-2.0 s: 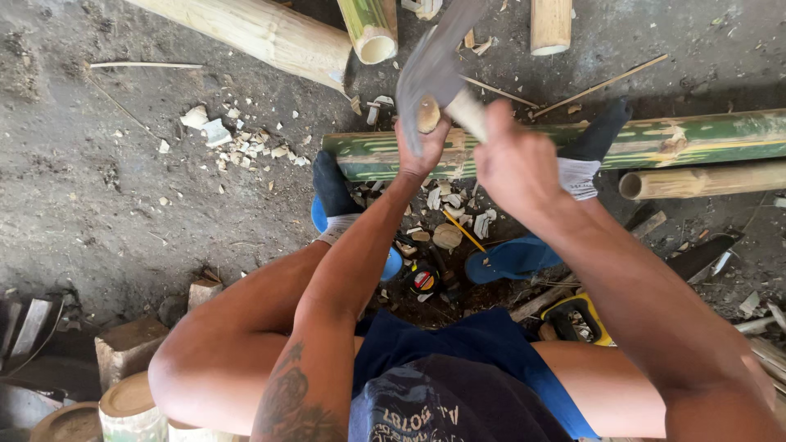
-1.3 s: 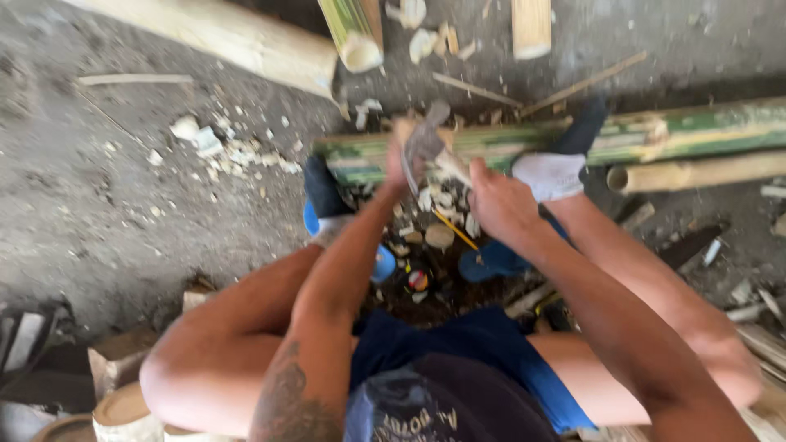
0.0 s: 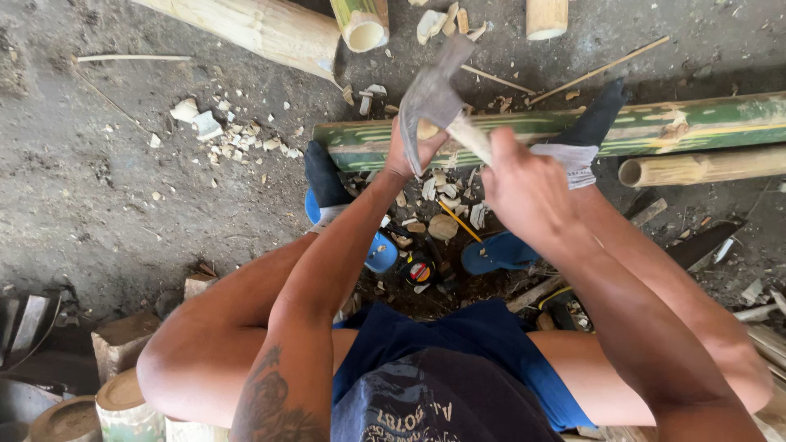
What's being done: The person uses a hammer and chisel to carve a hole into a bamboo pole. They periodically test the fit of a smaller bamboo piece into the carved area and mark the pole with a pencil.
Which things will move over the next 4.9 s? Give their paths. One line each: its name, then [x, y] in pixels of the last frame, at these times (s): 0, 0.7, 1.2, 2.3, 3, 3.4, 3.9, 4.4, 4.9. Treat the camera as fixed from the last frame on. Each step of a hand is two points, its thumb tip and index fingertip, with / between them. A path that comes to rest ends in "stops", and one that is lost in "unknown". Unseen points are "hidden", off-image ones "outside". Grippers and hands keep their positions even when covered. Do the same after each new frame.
claw hammer with wooden handle: [457, 123] [535, 98] [499, 142] [478, 126] [514, 86] [512, 97] [484, 111] [472, 127] [474, 132]
chisel with wooden handle: [425, 131] [432, 128] [422, 116] [429, 129] [441, 114] [440, 104] [428, 121] [412, 110] [395, 99]
left hand: [455, 128]/[446, 103] [451, 135]/[445, 115] [449, 119]/[421, 96] [467, 133]/[466, 106] [469, 120]/[460, 91] [462, 110]/[459, 88] [457, 124]/[451, 111] [444, 146]/[444, 126] [404, 88]/[393, 75]
right hand: [494, 168]/[505, 151] [522, 142]/[533, 111] [507, 183]/[514, 172] [502, 166]/[515, 149] [525, 140]/[534, 122] [525, 150]/[533, 134] [502, 160]/[514, 141] [487, 164]/[506, 139] [488, 174]/[495, 156]

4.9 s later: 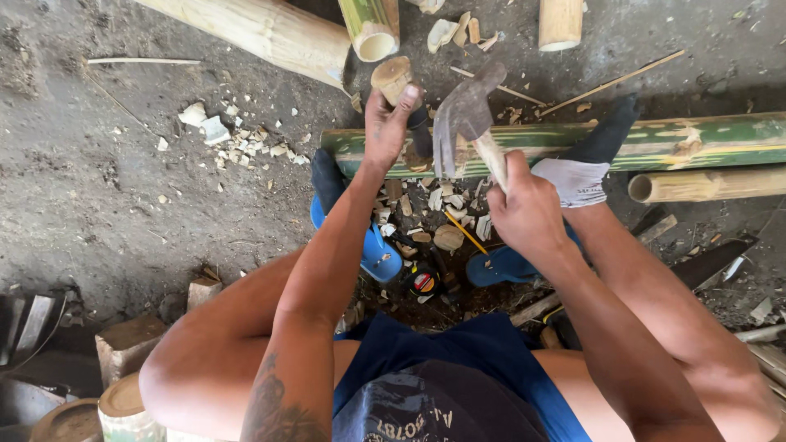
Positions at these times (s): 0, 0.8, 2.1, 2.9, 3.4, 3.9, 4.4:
claw hammer with wooden handle: [484, 142] [430, 129] [509, 106] [442, 84] [437, 135] [517, 102] [549, 92]
chisel with wooden handle: [404, 104] [406, 139] [407, 105] [412, 118] [417, 144] [423, 134] [415, 112]
left hand: [414, 93]/[403, 79] [435, 129]/[424, 109] [433, 97]/[412, 84] [434, 118]/[423, 99] [443, 151]/[434, 129] [460, 154]/[439, 121] [448, 112]/[427, 88]
right hand: [496, 185]/[505, 168] [472, 159]/[472, 132] [522, 160]/[529, 144] [477, 137]/[488, 116] [471, 170]/[479, 140] [529, 158]/[538, 140] [544, 145]/[553, 138]

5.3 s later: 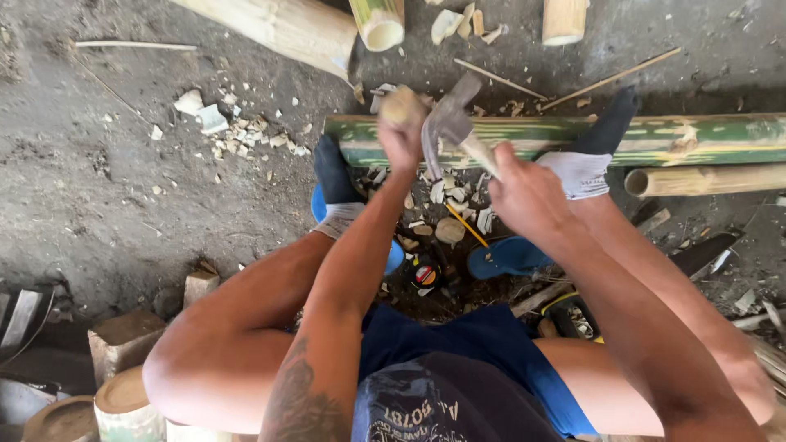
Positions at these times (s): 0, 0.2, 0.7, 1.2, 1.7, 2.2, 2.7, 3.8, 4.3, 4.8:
claw hammer with wooden handle: [467, 141] [488, 166] [513, 209] [499, 249] [468, 239] [489, 320] [455, 266] [436, 199] [467, 188] [524, 198]
chisel with wooden handle: [402, 119] [426, 173] [413, 109] [438, 204] [432, 193] [434, 196] [438, 200] [419, 171] [444, 189] [457, 137]
left hand: [420, 118]/[410, 112] [447, 178]/[446, 157] [442, 114]/[424, 88] [440, 237]/[462, 216] [443, 225]/[457, 200] [438, 221]/[447, 191] [432, 237]/[464, 220] [425, 206]/[436, 172] [451, 215]/[462, 182] [468, 162]/[476, 124]
right hand: [495, 183]/[499, 158] [503, 193]/[511, 174] [502, 220]/[517, 210] [495, 260]/[505, 246] [477, 253]/[484, 249] [470, 288]/[470, 278] [454, 278]/[469, 274] [441, 219]/[456, 221] [469, 194]/[470, 197] [524, 216]/[526, 219]

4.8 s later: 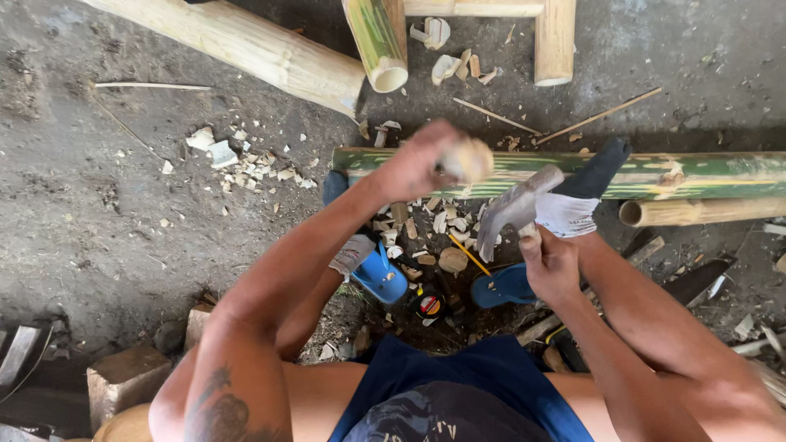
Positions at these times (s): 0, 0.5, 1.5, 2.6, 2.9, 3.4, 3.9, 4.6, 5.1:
claw hammer with wooden handle: [523, 221] [470, 290] [479, 360] [464, 276] [470, 305] [465, 234] [490, 268] [499, 248] [482, 258]
chisel with wooden handle: [457, 163] [436, 230] [444, 216] [442, 209] [442, 208] [429, 212] [462, 203] [455, 203] [441, 211]
left hand: [468, 187]/[476, 151] [431, 250]/[450, 242] [432, 234]/[461, 215] [439, 237]/[461, 213] [432, 235]/[457, 209] [426, 238]/[448, 218] [467, 237]/[495, 221] [457, 229]/[484, 207] [445, 232]/[472, 215]
right hand: [524, 239]/[524, 241] [477, 305]/[494, 296] [464, 332]/[482, 313] [467, 285]/[496, 275] [464, 312]/[490, 286] [475, 252]/[494, 254] [493, 287]/[520, 287] [504, 259]/[512, 256] [485, 275]/[503, 275]

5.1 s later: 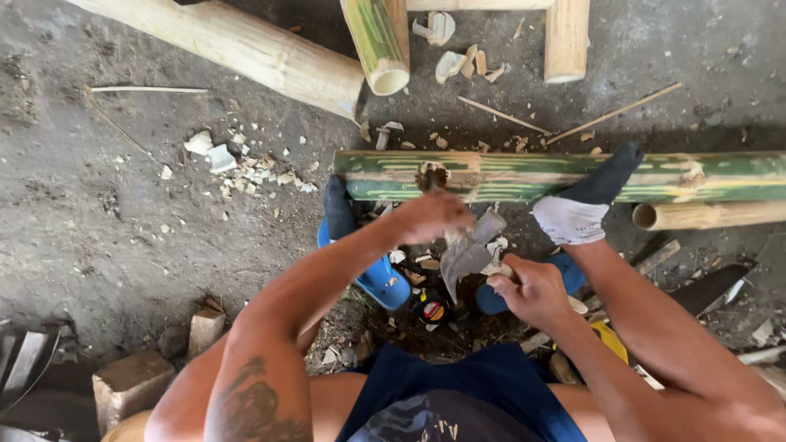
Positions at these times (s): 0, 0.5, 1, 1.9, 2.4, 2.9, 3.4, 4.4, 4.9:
claw hammer with wooden handle: [486, 262] [470, 273] [447, 271] [421, 209] [553, 199] [564, 248] [499, 246] [463, 263] [459, 275]
chisel with wooden handle: [445, 211] [420, 220] [413, 201] [418, 181] [451, 211] [479, 210] [463, 196] [430, 211] [423, 200]
left hand: [448, 233]/[476, 216] [418, 236]/[436, 225] [409, 223]/[427, 199] [410, 207]/[427, 178] [448, 238]/[480, 212] [478, 241]/[506, 220] [474, 231]/[503, 209] [430, 223]/[447, 215] [426, 219]/[442, 196]
right hand: [489, 279]/[508, 279] [476, 293]/[496, 289] [454, 287]/[480, 275] [420, 232]/[451, 229] [547, 221]/[546, 223] [560, 269]/[558, 276] [504, 267]/[518, 266] [469, 278]/[491, 274] [457, 284]/[482, 273]

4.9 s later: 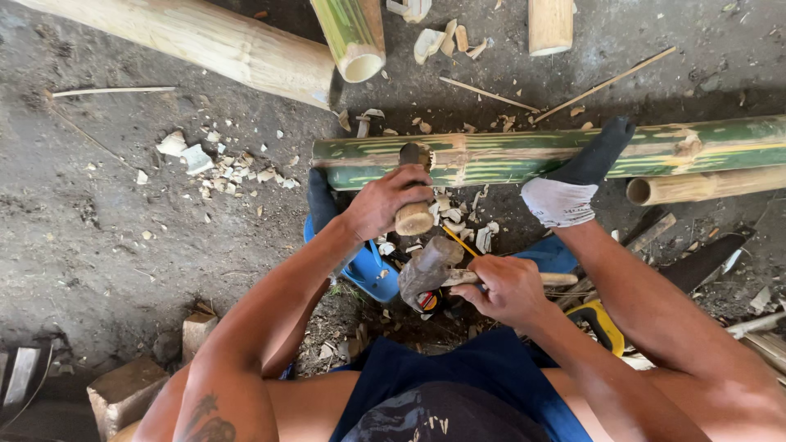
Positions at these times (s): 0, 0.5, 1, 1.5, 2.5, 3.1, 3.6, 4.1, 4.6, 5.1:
claw hammer with wooden handle: [452, 275] [446, 196] [480, 181] [498, 222] [482, 153] [489, 218] [447, 236] [434, 194] [467, 163] [458, 140]
chisel with wooden handle: [413, 196] [414, 170] [429, 195] [416, 197] [422, 192] [416, 188] [423, 170] [431, 155] [424, 190] hidden
left hand: [417, 216]/[432, 192] [433, 183]/[446, 156] [422, 200]/[454, 191] [414, 216]/[435, 191] [407, 204]/[441, 189] [414, 206]/[432, 180] [413, 198]/[441, 162] [413, 147]/[440, 145] [421, 186]/[446, 168] [428, 151]/[433, 129]
right hand: [450, 284]/[476, 272] [454, 217]/[470, 214] [487, 195]/[488, 194] [504, 239]/[517, 247] [491, 181]/[497, 186] [497, 242]/[511, 246] [462, 258]/[487, 252] [432, 205]/[464, 200] [480, 179]/[496, 183] [466, 160]/[479, 162]

